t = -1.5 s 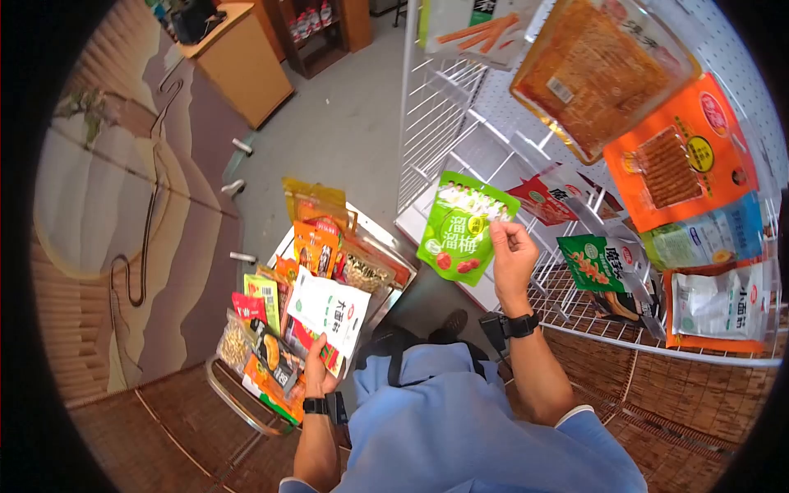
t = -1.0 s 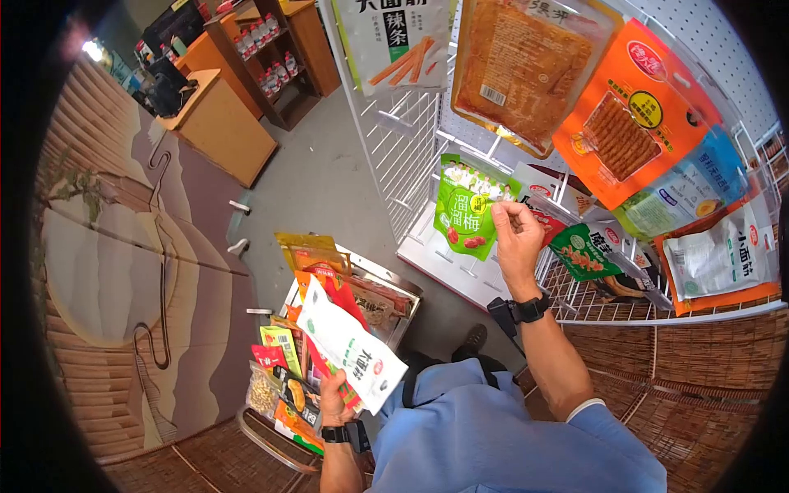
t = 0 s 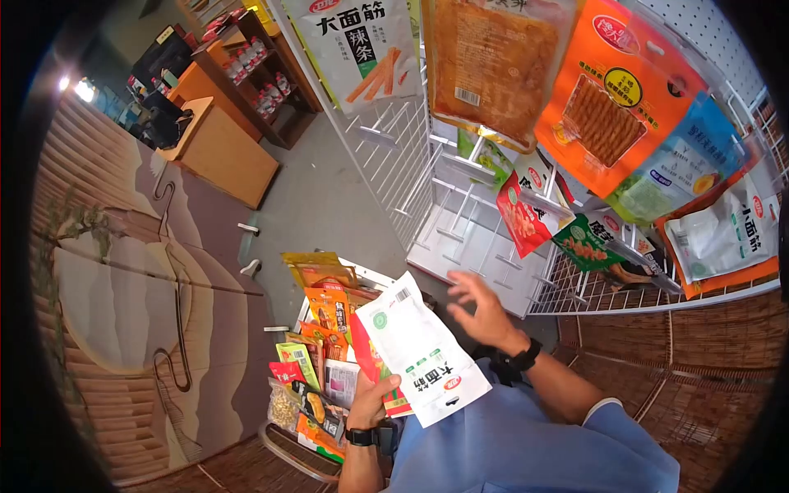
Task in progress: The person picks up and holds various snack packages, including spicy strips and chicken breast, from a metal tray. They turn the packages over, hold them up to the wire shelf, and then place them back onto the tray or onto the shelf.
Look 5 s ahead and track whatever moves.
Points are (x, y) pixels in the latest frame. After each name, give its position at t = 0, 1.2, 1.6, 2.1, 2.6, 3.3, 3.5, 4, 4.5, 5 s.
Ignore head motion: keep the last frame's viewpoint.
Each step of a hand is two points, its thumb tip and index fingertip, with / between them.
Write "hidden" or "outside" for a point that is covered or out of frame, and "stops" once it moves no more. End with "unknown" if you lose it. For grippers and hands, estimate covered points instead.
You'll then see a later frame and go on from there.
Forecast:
white spicy strip packet: (422, 349) (505, 254) (482, 221) (473, 208) (473, 172) stops
red onion snack packet bunch: (374, 361) (426, 333) (442, 341) (442, 343) (445, 345) (455, 355) (451, 337) (423, 293) (399, 305) (434, 319)
left hand: (399, 379)/(390, 348) (419, 354)/(413, 331) (431, 363)/(428, 340) (433, 366)/(431, 344) (439, 367)/(438, 342) (431, 337)/(446, 321) (394, 323)/(419, 307) (460, 340)/(443, 308) (404, 325)/(398, 301) (434, 335)/(426, 309)
right hand: (454, 306)/(455, 272) (511, 266)/(513, 260) (497, 222)/(494, 218) (492, 190)/(491, 197) (464, 288)/(462, 279) (482, 318)/(447, 309) (483, 304)/(458, 294) (466, 301)/(454, 285) (482, 311)/(463, 300) (474, 306)/(475, 291)

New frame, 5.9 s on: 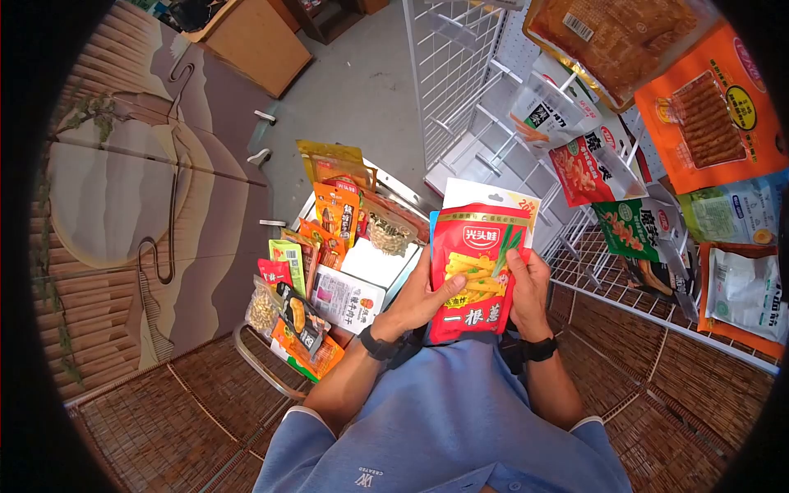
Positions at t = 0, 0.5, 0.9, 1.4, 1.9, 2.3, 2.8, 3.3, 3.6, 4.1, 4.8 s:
red onion snack packet bunch: (476, 271) (475, 269) (473, 265) (466, 264) (451, 262) (442, 259) (413, 256) (466, 246) (475, 246) (463, 251) (472, 221)
blue prune pouch: (434, 228) (430, 235) (430, 218) (419, 228) (407, 226) (397, 226) hidden hidden hidden hidden (415, 233)
left hand: (464, 277)/(452, 240) (461, 273)/(429, 224) (447, 260)/(423, 221) (438, 257)/(437, 249) (422, 248)/(412, 238) (405, 242)/(408, 245) (385, 237)/(387, 251) (439, 234)/(445, 228) (445, 225)/(457, 225) (433, 227)/(447, 232) (411, 228)/(427, 239)
right hand: (511, 252)/(502, 246) (515, 248)/(498, 246) (512, 248)/(496, 247) (503, 250)/(488, 249) (487, 246)/(474, 244) (476, 245)/(467, 243) (435, 236)/(437, 232) (485, 220)/(483, 223) (496, 224)/(493, 219) (494, 228)/(483, 227) (501, 189)/(496, 193)

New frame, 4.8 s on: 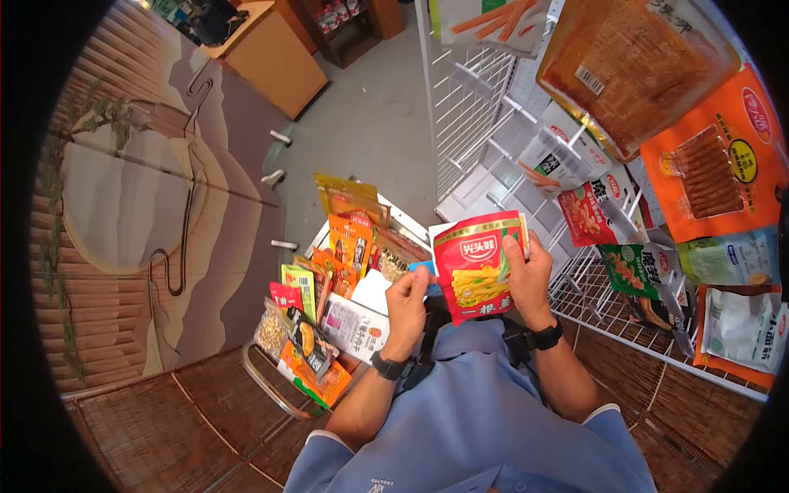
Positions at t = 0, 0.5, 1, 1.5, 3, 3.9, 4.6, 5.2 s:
red onion snack packet bunch: (480, 265) (487, 151) (469, 123) (478, 113) (486, 102) stops
blue prune pouch: (425, 274) (426, 292) (424, 295) (428, 293) (460, 286) (610, 234) (611, 225) (608, 218)
left hand: (422, 270)/(436, 280) (392, 285)/(409, 303) (388, 290)/(403, 307) (391, 289)/(405, 307) (419, 269)/(431, 286) (464, 278)/(466, 279) (462, 282)/(463, 283) (457, 283)/(459, 283)
right hand: (508, 237)/(503, 239) (514, 138)/(514, 136) (503, 111)/(508, 122) (511, 94)/(517, 113) (500, 275)/(481, 276) (634, 240)/(628, 239) (640, 232)/(632, 227) (637, 224)/(629, 222)

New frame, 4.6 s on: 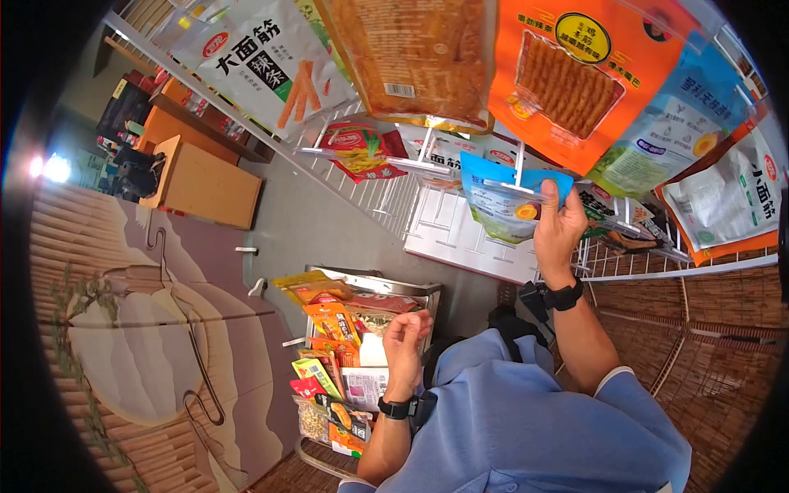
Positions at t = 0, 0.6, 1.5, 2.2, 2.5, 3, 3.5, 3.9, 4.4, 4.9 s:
black chicken breast pouch: (343, 417) (343, 417) (343, 417) (343, 417) (343, 417) (343, 419) (355, 428) (355, 429) (360, 423) (360, 422)
left hand: (415, 318)/(419, 317) (411, 321)/(416, 319) (410, 320)/(415, 320) (377, 354)/(378, 353) (373, 390)/(368, 397) (366, 426)/(370, 427) (384, 435)/(385, 439) (367, 450)/(371, 464) (360, 436)/(363, 448) (365, 434)/(371, 447)
right hand: (548, 185)/(541, 184) (540, 179)/(536, 180) (547, 176)/(545, 176) (499, 264)/(508, 249) (456, 312)/(456, 303) (438, 325)/(439, 316) (435, 326)/(437, 317) (441, 322)/(444, 314) stops

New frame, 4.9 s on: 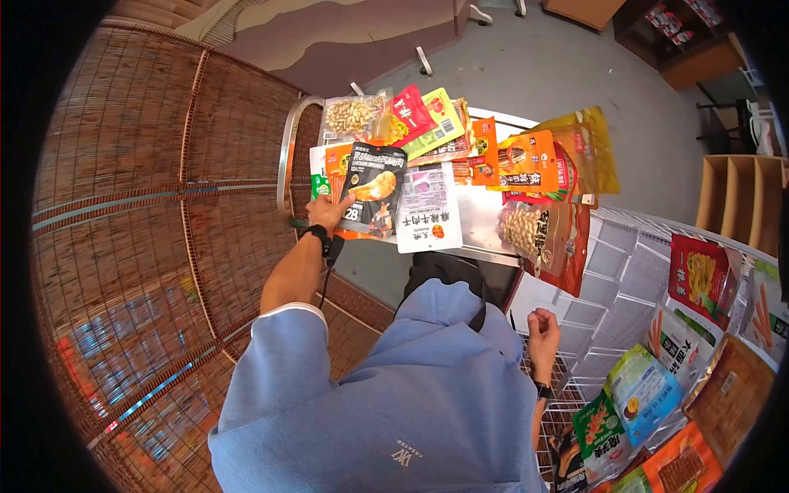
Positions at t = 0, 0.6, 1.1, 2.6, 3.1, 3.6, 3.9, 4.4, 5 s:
white beef jerky packet: (428, 207) (428, 207) (428, 207) (441, 217) (487, 276) (557, 349) (604, 379) (632, 373) (660, 354)
black chicken breast pouch: (371, 189) (375, 188) (381, 187) (382, 199) (388, 204) (469, 243) (496, 257) (500, 287) (508, 299)
orange spicy strip packets: (338, 170) (339, 176) (343, 193) (341, 209) (357, 192) (491, 235) (520, 255) (532, 272) (540, 276)
green and white konjac packet: (318, 175) (320, 180) (326, 189) (320, 189) hidden hidden hidden hidden hidden
left hand: (355, 198)/(330, 200) (354, 201)/(333, 206) (359, 206)/(355, 211) (361, 217)/(361, 211) (367, 220)/(377, 208) (467, 249)/(485, 225) (505, 270)/(522, 244) (503, 293)/(524, 264) (500, 300)/(518, 275)
right hand: (533, 315)/(537, 312) (528, 308)/(533, 304) (517, 292)/(523, 287) (466, 247)/(475, 232) (508, 303)/(505, 290) (583, 370)/(590, 369) (609, 405)/(609, 403) (637, 403)/(637, 399) (665, 394)/(668, 389)

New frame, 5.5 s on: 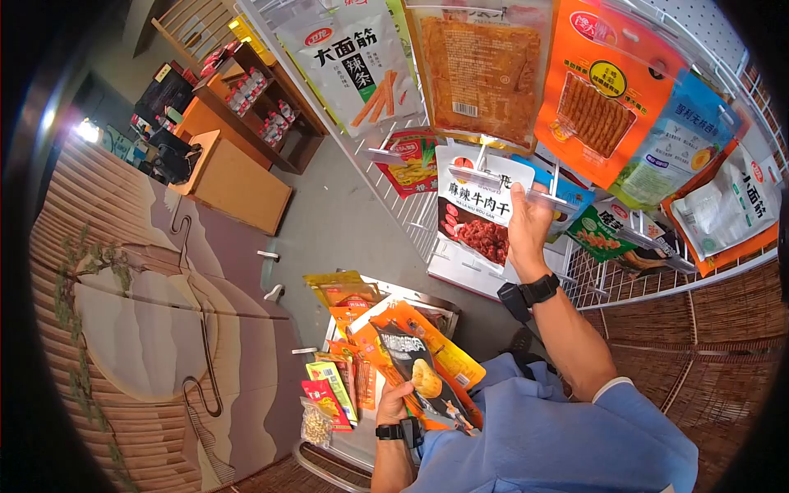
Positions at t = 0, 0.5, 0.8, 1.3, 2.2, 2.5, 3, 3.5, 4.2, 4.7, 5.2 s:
white beef jerky packet: (480, 205) (485, 186) stops
black chicken breast pouch: (424, 377) (433, 363) (455, 347) (487, 341) (522, 333) (525, 334) (525, 335) (527, 334) (526, 322) (530, 327) (530, 332)
orange spicy strip packets: (417, 339) (392, 340) (395, 338) (443, 315) (496, 301) (501, 302) (502, 303) (509, 298) (492, 292) (493, 294) (491, 304)
green and white konjac packet: hidden hidden (391, 288) (430, 288) (473, 238) (439, 203) (434, 197) (437, 171) stops
left hand: (411, 387)/(411, 362) (417, 379)/(415, 355) (429, 364)/(418, 338) (429, 324)/(444, 317) (419, 243)/(432, 240) (389, 212)/(401, 208) (394, 201)/(405, 199) (440, 243)/(437, 242) (499, 311)/(505, 302) (503, 315)/(506, 306) (511, 320)/(510, 310)
right hand: (515, 185)/(519, 180) (492, 270)/(492, 263) (487, 318)/(457, 311) (527, 324)/(506, 309) (543, 339)/(541, 319) (547, 341)/(546, 322) (546, 342)/(546, 323) (552, 340)/(551, 320) (549, 331)/(543, 313) (545, 342)/(542, 317) (545, 345)/(541, 328)

